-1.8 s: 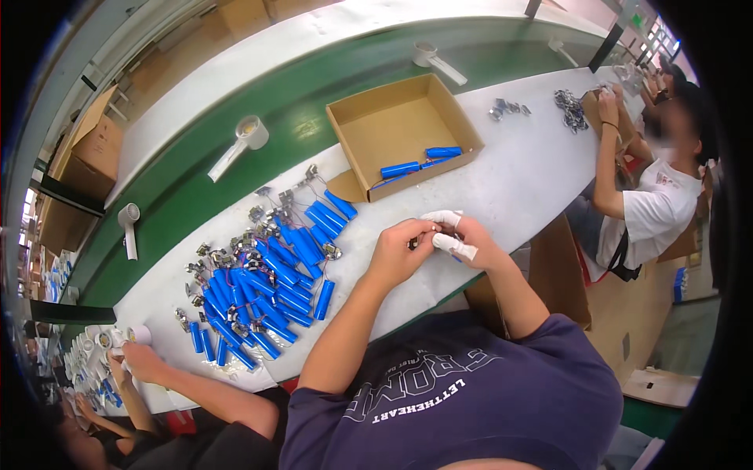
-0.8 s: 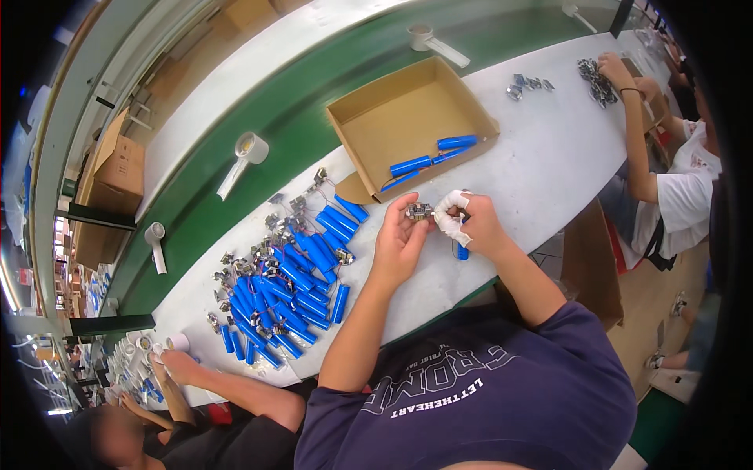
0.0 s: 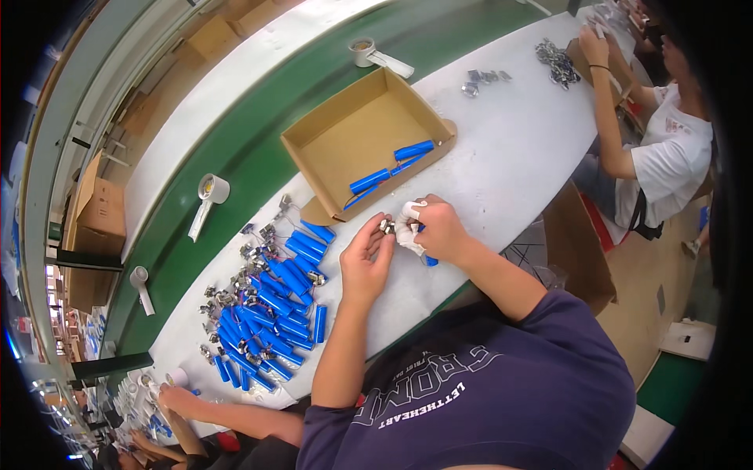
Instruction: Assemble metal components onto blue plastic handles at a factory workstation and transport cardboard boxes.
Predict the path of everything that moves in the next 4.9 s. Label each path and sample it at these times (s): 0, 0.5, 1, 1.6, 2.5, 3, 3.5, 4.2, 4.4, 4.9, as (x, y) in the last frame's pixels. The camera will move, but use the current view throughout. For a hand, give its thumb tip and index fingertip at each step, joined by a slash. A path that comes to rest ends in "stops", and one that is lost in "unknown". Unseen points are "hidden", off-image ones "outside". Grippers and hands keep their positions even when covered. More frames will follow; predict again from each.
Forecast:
blue cylindrical battery with wires: (429, 255) (433, 255) (406, 256) (409, 261) (434, 256) (439, 249) (268, 376) hidden hidden hidden
small metal circuit board: (387, 226) (391, 227) (355, 225) (362, 229) (388, 227) (394, 222) (208, 354) hidden hidden hidden
left hand: (392, 237)/(383, 214) (396, 238)/(388, 216) (358, 233)/(353, 213) (365, 236)/(360, 217) (391, 237)/(385, 221) (395, 236)/(392, 219) (212, 356)/(198, 338) (226, 305)/(222, 292) (379, 248)/(386, 240) (391, 246)/(399, 238)
right hand: (406, 232)/(407, 225) (410, 232)/(410, 225) (379, 235)/(382, 227) (383, 237)/(386, 230) (408, 232)/(403, 224) (411, 219)/(412, 215) (422, 211)/(419, 212) (402, 231)/(408, 228) (412, 217)/(413, 216) (480, 97)/(484, 85)

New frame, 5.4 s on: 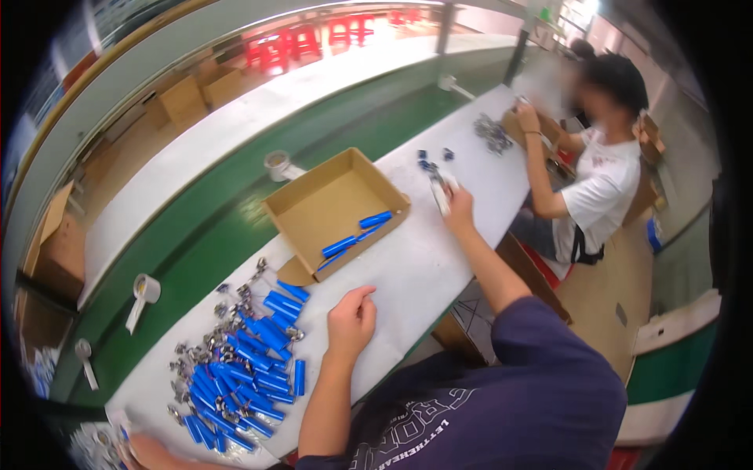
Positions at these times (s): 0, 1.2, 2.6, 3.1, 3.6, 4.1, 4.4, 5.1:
blue cylindrical battery with wires: (339, 247) (345, 240) (393, 311) (376, 308) (375, 308) (385, 296) (380, 295) hidden
small metal circuit board: (433, 172) hidden (349, 299) (339, 300) hidden hidden hidden (334, 284)
left hand: (368, 299)/(371, 290) (382, 297)/(376, 291) (360, 295)/(358, 291) (351, 294)/(351, 290) (344, 289)/(343, 286) (339, 289)/(338, 288) (334, 295)/(334, 290) (343, 291)/(328, 270)
right hand: (438, 194)/(440, 191) (341, 235)/(342, 220) (382, 299)/(384, 292) (361, 297)/(360, 297) (357, 297)/(352, 296) (350, 290)/(352, 293) (347, 293)/(346, 295) (353, 290)/(354, 283)

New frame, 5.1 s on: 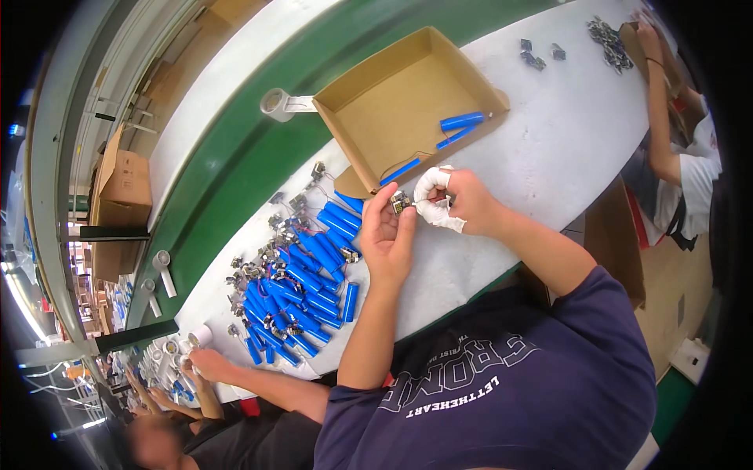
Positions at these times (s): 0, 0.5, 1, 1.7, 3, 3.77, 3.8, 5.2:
blue cylindrical battery with wires: (461, 121) (461, 121) (461, 121) (461, 121) (461, 121) (461, 121) (461, 121) (455, 103)
small metal circuit board: (400, 202) (407, 202) (408, 201) (407, 202) (224, 306) hidden hidden hidden
small metal circuit board: hidden hidden hidden hidden hidden (540, 60) (541, 62) (431, 206)
left hand: (411, 211)/(394, 183) (411, 214)/(399, 191) (413, 213)/(402, 196) (413, 210)/(401, 195) (221, 309)/(217, 303) (441, 224)/(445, 215) (443, 223)/(446, 215) (439, 213)/(428, 201)
right hand: (423, 211)/(425, 203) (428, 207)/(429, 200) (426, 207)/(427, 201) (425, 207)/(427, 202) (433, 222)/(433, 217) (543, 71)/(549, 60) (545, 70)/(551, 60) (446, 81)/(442, 81)

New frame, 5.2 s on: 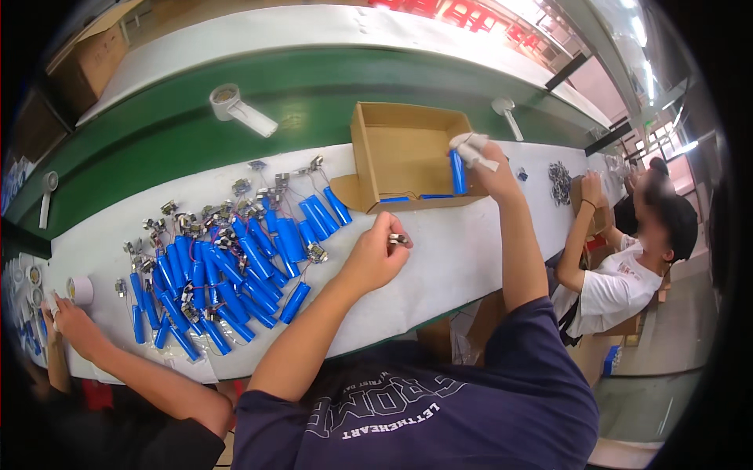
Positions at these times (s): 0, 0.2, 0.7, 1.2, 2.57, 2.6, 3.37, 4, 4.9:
blue cylindrical battery with wires: (458, 172) (471, 237) (417, 269) (428, 267) hidden hidden hidden hidden (360, 269)
small metal circuit board: (398, 240) (388, 237) (381, 238) (394, 230) (399, 234) (396, 234) (397, 236) (397, 234) (345, 251)
left hand: (403, 248)/(398, 234) (394, 244)/(399, 232) (400, 237)/(397, 235) (393, 238)/(392, 224) (396, 245)/(397, 229) (395, 245)/(396, 229) (394, 242)/(399, 228) (398, 243)/(399, 227) (348, 257)/(350, 235)
right hand: (459, 154)/(452, 153) (462, 210)/(453, 208) (406, 244)/(406, 238) (415, 234)/(415, 233) (406, 245)/(415, 241) (405, 246)/(414, 241) (402, 249)/(406, 244) (404, 246)/(410, 238) (446, 222)/(429, 222)

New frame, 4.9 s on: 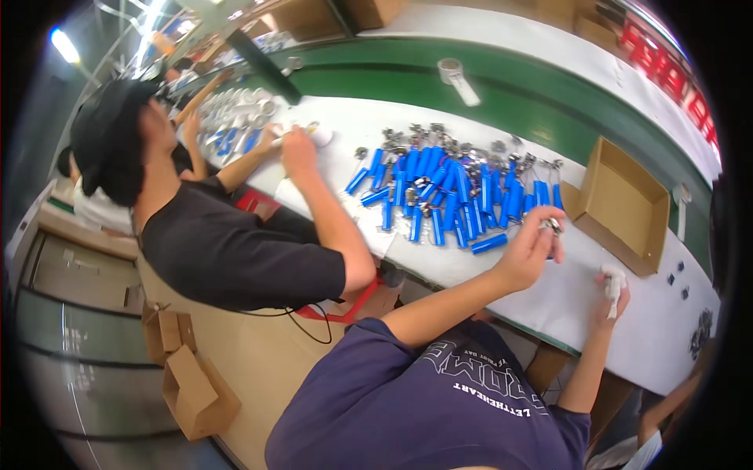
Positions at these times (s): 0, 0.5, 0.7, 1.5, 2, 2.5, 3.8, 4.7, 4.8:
blue cylindrical battery with wires: (549, 251) (356, 185) (355, 179) hidden hidden hidden hidden hidden hidden
blue cylindrical battery with wires: (620, 255) (620, 255) (620, 255) (620, 255) (620, 255) (620, 255) (633, 252) (603, 285) (601, 289)
small metal circuit board: (551, 226) (363, 133) hidden hidden hidden hidden hidden hidden hidden
small metal circuit board: (671, 278) (671, 278) (671, 278) (675, 293) hidden hidden hidden hidden hidden
left hand: (550, 232)/(561, 217) (364, 132)/(364, 126) (376, 125)/(367, 121) (574, 266)/(577, 275) (583, 284)/(596, 272) (584, 278)/(586, 273) (582, 280)/(585, 279) (597, 265)/(590, 267) (597, 265)/(591, 268)
right hand: (618, 278)/(607, 272) (584, 273)/(585, 271) (582, 273)/(582, 270) (671, 291)/(674, 297) (635, 297)/(649, 287) (626, 241)/(630, 241) (625, 262)/(626, 252) (607, 280)/(609, 274) (603, 275)/(606, 259)

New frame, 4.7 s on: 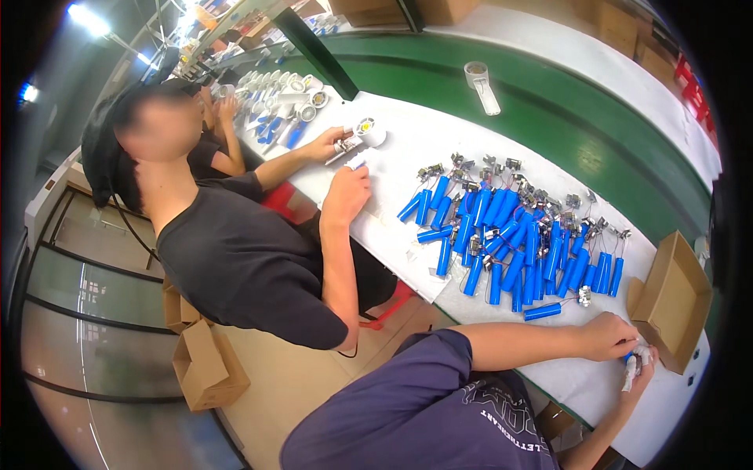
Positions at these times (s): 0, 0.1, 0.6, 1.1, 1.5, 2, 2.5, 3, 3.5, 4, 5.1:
blue cylindrical battery with wires: (628, 358) (626, 363) (609, 388) (612, 381) (606, 388) (609, 381) (612, 382) (613, 382) (610, 379) (598, 381) (596, 386)
left hand: (630, 346)/(624, 344) (631, 347)/(624, 346) (627, 347)/(623, 347) (625, 347)/(626, 344) (621, 351)/(617, 347) (622, 343)/(617, 341) (623, 340)/(627, 335) (627, 351)/(628, 342) (625, 344)/(636, 333) (616, 338)/(627, 325) (612, 343)/(624, 334)
right hand: (633, 354)/(636, 348) (632, 352)/(639, 335) (630, 356)/(620, 344) (632, 351)/(627, 345) (623, 357)/(624, 351) (623, 348)/(624, 352) (632, 347)/(630, 349) (636, 350)/(633, 350) (634, 348)/(632, 347) (618, 347)/(621, 344) (613, 347)/(616, 347)

